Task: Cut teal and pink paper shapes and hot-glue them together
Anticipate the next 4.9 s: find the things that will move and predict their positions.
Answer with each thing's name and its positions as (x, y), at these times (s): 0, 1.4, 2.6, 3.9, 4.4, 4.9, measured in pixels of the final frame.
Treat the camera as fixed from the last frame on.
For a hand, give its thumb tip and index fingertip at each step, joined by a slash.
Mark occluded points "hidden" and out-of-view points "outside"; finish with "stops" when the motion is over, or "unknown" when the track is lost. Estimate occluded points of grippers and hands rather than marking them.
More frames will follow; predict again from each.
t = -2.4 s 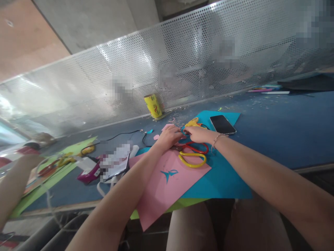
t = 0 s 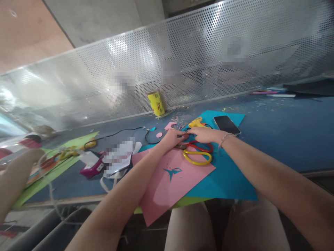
teal paper disc with pink center: (186, 130) (185, 129) (188, 127) (190, 128) (187, 127) (185, 122)
left hand: (187, 137)/(188, 138) (178, 134)/(182, 128) (190, 134)/(186, 130) (191, 135)/(187, 131) (191, 129)/(187, 130) (185, 124)/(177, 129)
right hand: (197, 138)/(186, 137) (191, 135)/(188, 125) (189, 129)/(187, 126) (191, 126)/(190, 126) (188, 124)/(189, 125) (185, 125)/(189, 123)

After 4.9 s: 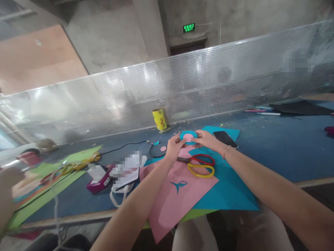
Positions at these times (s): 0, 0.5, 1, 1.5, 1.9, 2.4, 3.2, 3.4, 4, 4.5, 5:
left hand: (189, 138)/(181, 143) (188, 138)/(180, 144) (186, 136)/(178, 142) (185, 139)/(183, 137) (177, 136)/(177, 134) (179, 135)/(177, 137) (185, 138)/(182, 139) (186, 139)/(183, 140) (185, 136)/(183, 142) (185, 137)/(183, 144) (185, 138)/(182, 143)
right hand: (189, 139)/(192, 138) (189, 141)/(192, 140) (191, 130)/(191, 134) (193, 136)/(192, 128) (197, 128)/(198, 130) (199, 128)/(205, 134) (194, 135)/(199, 138) (194, 131)/(201, 138) (189, 137)/(194, 140) (189, 140)/(193, 143) (210, 132)/(214, 134)

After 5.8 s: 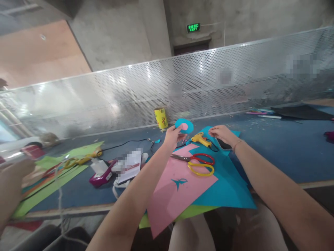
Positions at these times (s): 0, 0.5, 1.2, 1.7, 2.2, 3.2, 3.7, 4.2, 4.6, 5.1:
teal paper disc with pink center: (184, 126) (186, 135) (184, 133) (186, 135) (190, 135) stops
left hand: (183, 127)/(182, 128) (186, 137)/(183, 134) (184, 134)/(181, 135) (189, 136)/(185, 136) (189, 135)/(188, 137) (192, 138)/(185, 130) (189, 134)/(187, 139) (188, 133)/(187, 137) (195, 142)/(191, 139) (189, 135)/(186, 136)
right hand: (209, 133)/(210, 132) (209, 133)/(211, 133) (207, 129)/(212, 135) (208, 131)/(204, 131) (191, 135)/(191, 136) (192, 137)/(195, 139) (192, 138)/(193, 140) stops

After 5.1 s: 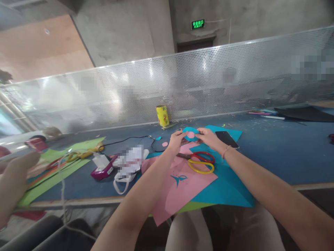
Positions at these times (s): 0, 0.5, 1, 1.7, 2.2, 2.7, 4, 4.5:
left hand: (190, 132)/(188, 134) (190, 132)/(188, 133) (192, 134)/(189, 136) (187, 132)/(186, 133) (185, 133)/(183, 134) (181, 134)/(182, 136) (190, 132)/(188, 135) (187, 135)/(184, 135)
right hand: (194, 136)/(194, 136) (193, 135)/(195, 136) (192, 136)/(194, 137) (198, 133)/(200, 134) (197, 133)/(200, 134) (198, 133)/(199, 134) (195, 137)/(194, 137) (204, 140)/(208, 145)

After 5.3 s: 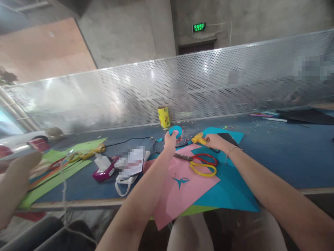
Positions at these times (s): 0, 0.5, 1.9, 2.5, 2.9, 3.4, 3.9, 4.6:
yellow hot glue gun: (199, 139) (205, 122) (207, 130) stops
teal paper disc with pink center: (175, 132) (172, 130) (173, 131) (170, 130) (172, 129) (173, 130) (173, 129) (189, 133)
left hand: (177, 132)/(176, 130) (173, 130)/(172, 128) (176, 131)/(173, 130) (173, 129)/(170, 133) (176, 128)/(173, 132) (174, 131)/(173, 132) (175, 130)/(174, 131) (192, 135)/(190, 135)
right hand: (205, 145)/(206, 145) (208, 128)/(208, 129) (199, 136)/(200, 138) (195, 162)/(199, 159) (197, 147)/(200, 149) (202, 142)/(200, 144) (197, 140)/(204, 143) (195, 135)/(194, 134)

